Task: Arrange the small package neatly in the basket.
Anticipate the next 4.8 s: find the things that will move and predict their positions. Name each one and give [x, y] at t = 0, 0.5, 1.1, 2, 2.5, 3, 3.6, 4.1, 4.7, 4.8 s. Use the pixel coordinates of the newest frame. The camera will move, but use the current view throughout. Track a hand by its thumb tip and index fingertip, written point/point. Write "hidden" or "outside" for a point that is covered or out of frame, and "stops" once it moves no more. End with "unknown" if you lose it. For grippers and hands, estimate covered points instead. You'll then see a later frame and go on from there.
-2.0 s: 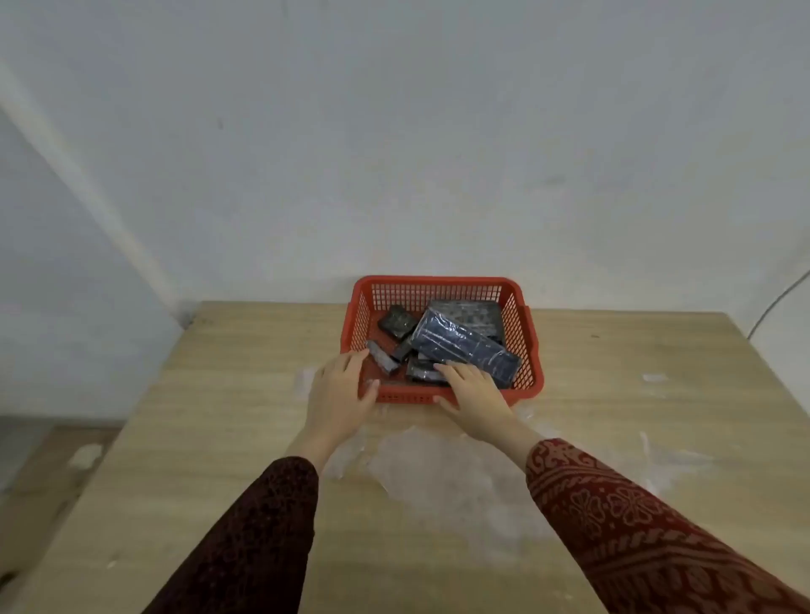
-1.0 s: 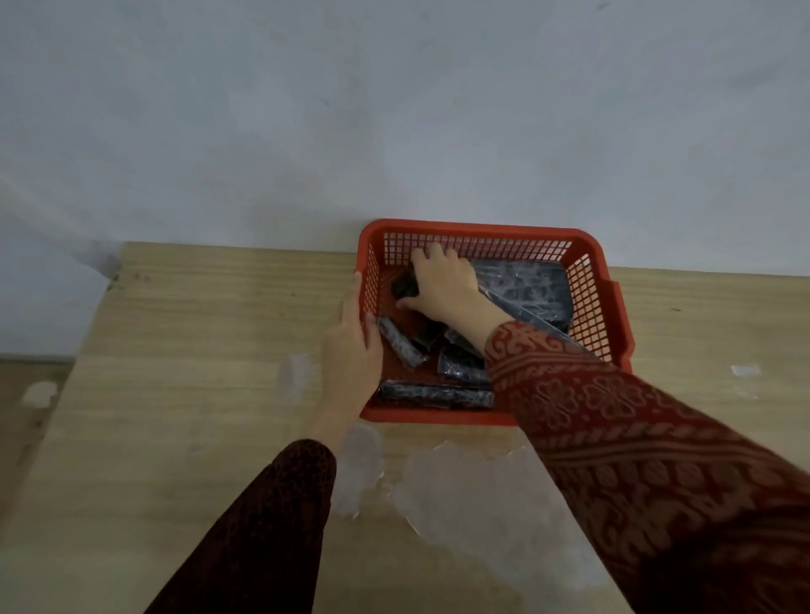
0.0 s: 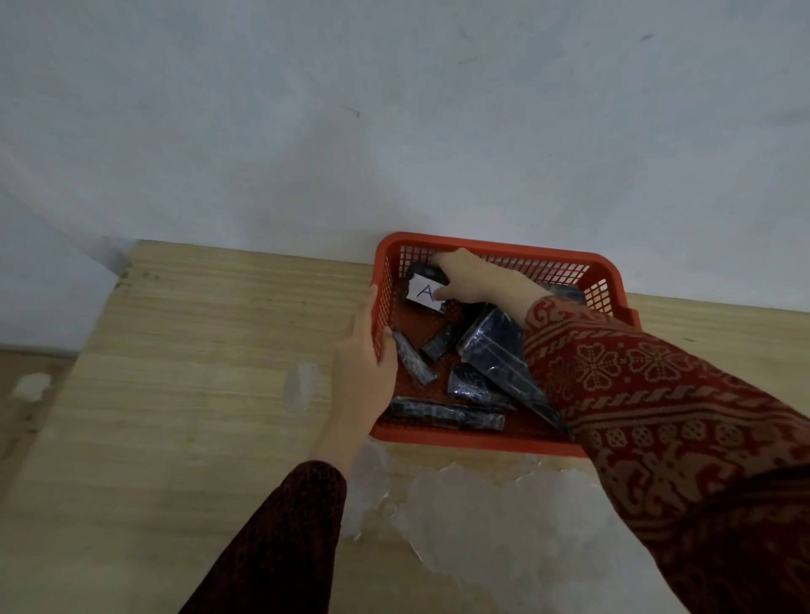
tiny black package: [440, 343] [440, 343] [432, 336] [416, 322] stops
short slim wrapped package: [414, 358] [414, 358] [414, 358] [414, 358] [414, 358] [418, 339] [412, 350] [418, 352] stops
long flat black package: [511, 363] [511, 363] [511, 363] [511, 363] [511, 363] [511, 363] [511, 363] [511, 363] [593, 378] [697, 417]
left hand: [386, 327]/[372, 284] [387, 328]/[371, 284] [387, 328]/[370, 282] [386, 327]/[372, 283] [386, 327]/[370, 282] [386, 328]/[371, 283] [384, 325]/[372, 284] [386, 328]/[383, 300] [489, 451]/[483, 440] [491, 451]/[482, 441]
right hand: [436, 296]/[438, 278] [421, 318]/[419, 274] [438, 343]/[431, 317] [432, 311]/[427, 308] [415, 324]/[410, 311] [416, 329]/[424, 337] [414, 347]/[412, 336] [441, 375]/[438, 348] [545, 402]/[575, 323] [598, 421]/[660, 346]

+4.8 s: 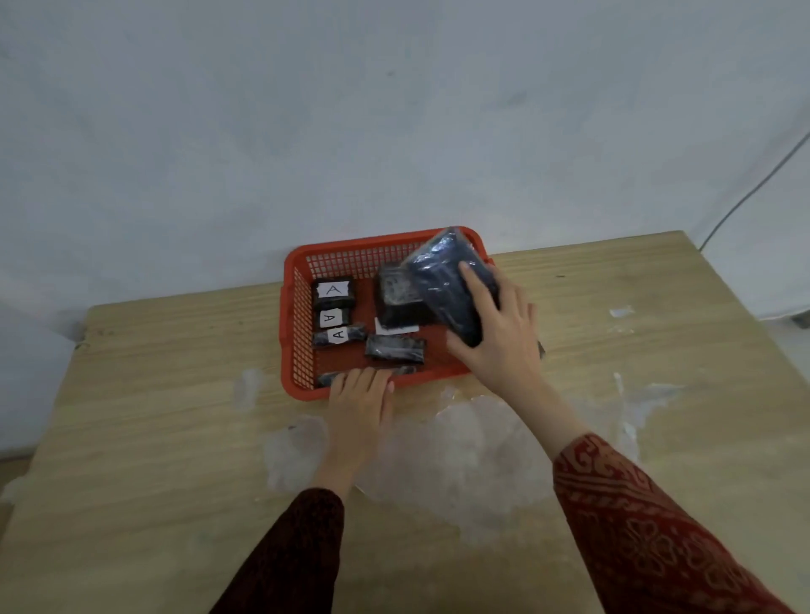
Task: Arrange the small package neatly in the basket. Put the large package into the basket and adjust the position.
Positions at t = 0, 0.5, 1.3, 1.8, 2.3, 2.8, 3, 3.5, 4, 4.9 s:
small rectangular black package: [395, 348] [395, 348] [389, 349] [360, 356] [341, 356] stops
long flat black package: [466, 295] [588, 456] [516, 409] stops
left hand: [386, 382]/[387, 381] [386, 384]/[390, 372] [304, 339]/[278, 306] [302, 345]/[279, 309] [296, 343]/[279, 308] [299, 342]/[281, 307] [300, 342]/[282, 307] [306, 344]/[283, 307] [380, 321]/[378, 301] [388, 299]/[362, 272]
right hand: [447, 333]/[469, 267] [541, 445]/[583, 409] [398, 358]/[387, 332] [355, 361]/[359, 347] [351, 365]/[353, 343] [388, 363]/[387, 364] [383, 375]/[386, 374] [384, 366]/[388, 367] [444, 316]/[456, 288] [443, 289]/[470, 260]

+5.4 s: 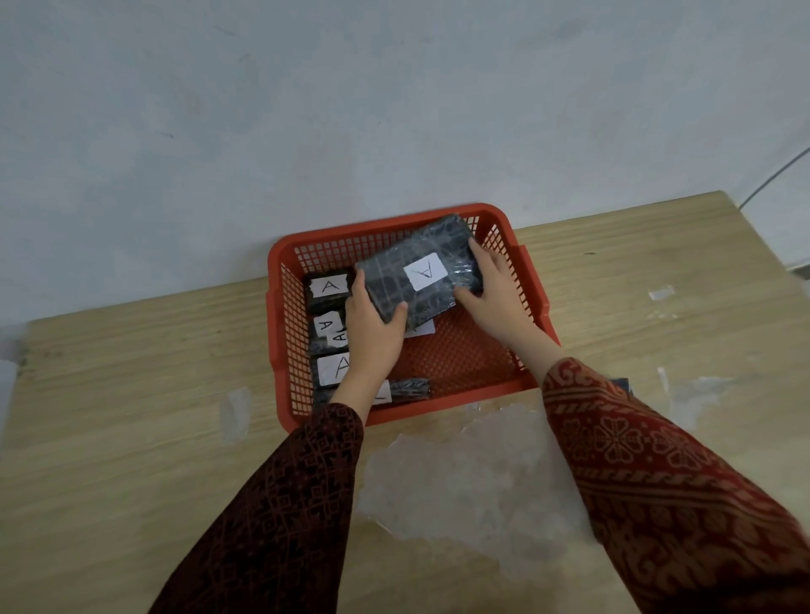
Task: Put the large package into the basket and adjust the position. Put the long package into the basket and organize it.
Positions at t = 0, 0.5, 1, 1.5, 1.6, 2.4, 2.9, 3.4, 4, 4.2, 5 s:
large black wrapped box: [421, 271] [438, 296] [440, 278] [431, 265] stops
long flat black package: [590, 465] [590, 465] [590, 465] [590, 465] [590, 465] outside [642, 363] [486, 335] [491, 343] [489, 347] [480, 346]
left hand: [404, 302]/[361, 270] [394, 328]/[416, 292] [453, 321]/[430, 288] [434, 318]/[429, 264] [437, 317]/[431, 263] [693, 433]/[678, 367] [518, 327]/[454, 290] [423, 327]/[379, 321] [421, 333]/[385, 320] [421, 336]/[383, 319] [423, 346]/[404, 340]
right hand: [456, 286]/[476, 239] [444, 277]/[427, 235] [467, 319]/[473, 300] [463, 308]/[460, 275] [482, 335]/[481, 298] outside/[778, 482] [615, 327]/[625, 291] [507, 345]/[530, 282] [508, 352]/[501, 322] [503, 352]/[503, 326] [469, 374]/[491, 372]

